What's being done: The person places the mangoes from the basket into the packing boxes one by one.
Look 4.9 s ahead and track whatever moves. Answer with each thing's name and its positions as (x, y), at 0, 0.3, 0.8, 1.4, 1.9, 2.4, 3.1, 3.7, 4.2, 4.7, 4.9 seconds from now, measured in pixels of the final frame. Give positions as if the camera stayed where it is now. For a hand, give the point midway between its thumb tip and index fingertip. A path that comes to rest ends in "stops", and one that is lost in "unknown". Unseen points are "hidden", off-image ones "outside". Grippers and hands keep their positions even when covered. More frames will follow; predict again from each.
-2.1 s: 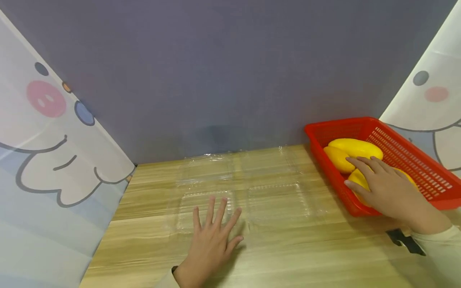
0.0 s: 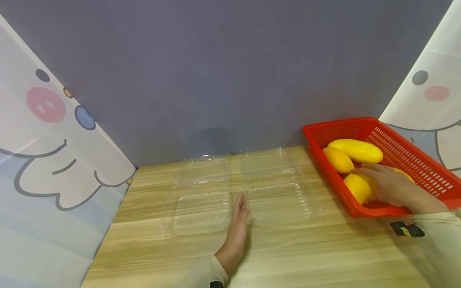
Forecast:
large plump yellow mango: (361, 186) (360, 186) (361, 188) (362, 189) (362, 189) (361, 186) (363, 178) (362, 174) (360, 169) (360, 170) (360, 166)
right hand: (367, 189) (365, 188) (363, 188) (364, 192) (363, 192) (368, 188) (376, 178) (376, 173) (369, 168) (369, 170) (370, 166)

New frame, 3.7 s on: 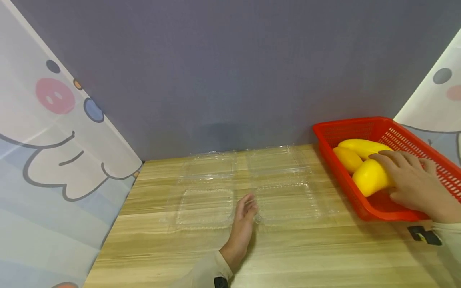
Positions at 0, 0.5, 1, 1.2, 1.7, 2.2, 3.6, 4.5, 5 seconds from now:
large plump yellow mango: (375, 176) (372, 171) (372, 172) (373, 168) (373, 164) (374, 164) (365, 159) (355, 161) (349, 164)
right hand: (390, 176) (382, 170) (382, 172) (383, 168) (384, 164) (386, 163) (379, 160) (368, 162) (359, 166)

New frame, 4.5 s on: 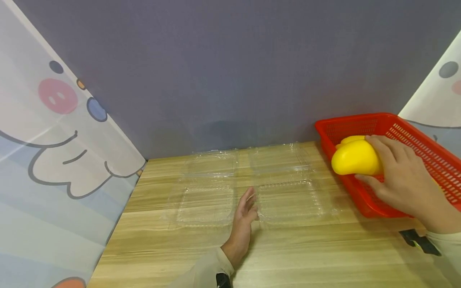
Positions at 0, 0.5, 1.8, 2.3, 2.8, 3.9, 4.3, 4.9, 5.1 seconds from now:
large plump yellow mango: (359, 158) (352, 162) (323, 166) (316, 174) (308, 183) (301, 192) (301, 192) (297, 196) (295, 197)
right hand: (371, 159) (362, 163) (331, 165) (320, 171) (314, 180) (306, 187) (304, 190) (299, 195) (296, 196)

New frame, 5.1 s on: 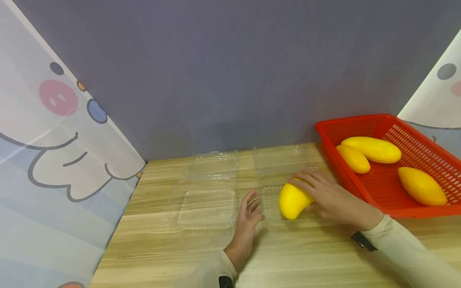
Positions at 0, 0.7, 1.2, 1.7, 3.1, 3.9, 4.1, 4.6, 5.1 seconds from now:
large plump yellow mango: (297, 198) (288, 196) (286, 198) (288, 196) (287, 195) (282, 196) stops
right hand: (298, 197) (289, 197) (289, 198) (289, 198) (295, 188) (290, 189) stops

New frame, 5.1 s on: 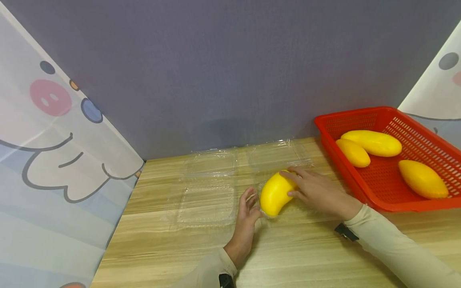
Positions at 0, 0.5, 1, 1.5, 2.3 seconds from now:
right hand: (287, 186) (287, 186) (287, 186) (287, 186) (303, 181)

